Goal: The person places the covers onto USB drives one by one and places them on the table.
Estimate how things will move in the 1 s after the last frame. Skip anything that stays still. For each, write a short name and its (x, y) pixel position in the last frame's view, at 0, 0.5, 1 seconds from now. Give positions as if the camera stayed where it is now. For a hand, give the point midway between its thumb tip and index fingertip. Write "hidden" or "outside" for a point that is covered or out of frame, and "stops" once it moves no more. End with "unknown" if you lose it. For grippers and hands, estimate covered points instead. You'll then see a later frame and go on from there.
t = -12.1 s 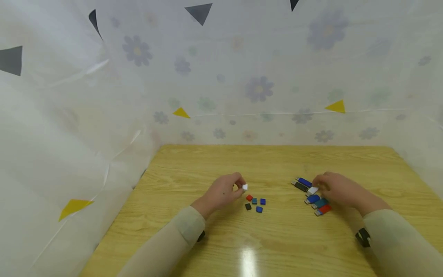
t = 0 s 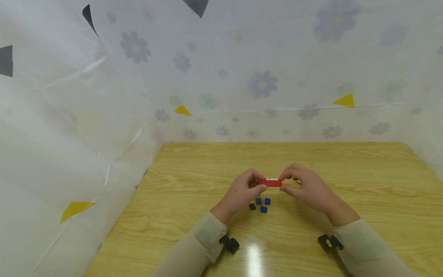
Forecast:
left hand: (269, 183) (264, 179) (261, 178)

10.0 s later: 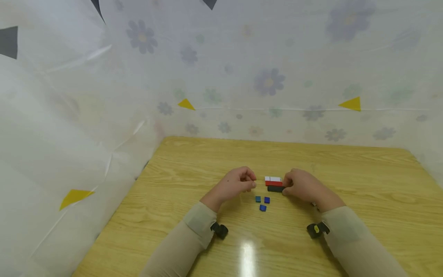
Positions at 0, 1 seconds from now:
left hand: (258, 182) (260, 192)
right hand: (285, 191) (301, 174)

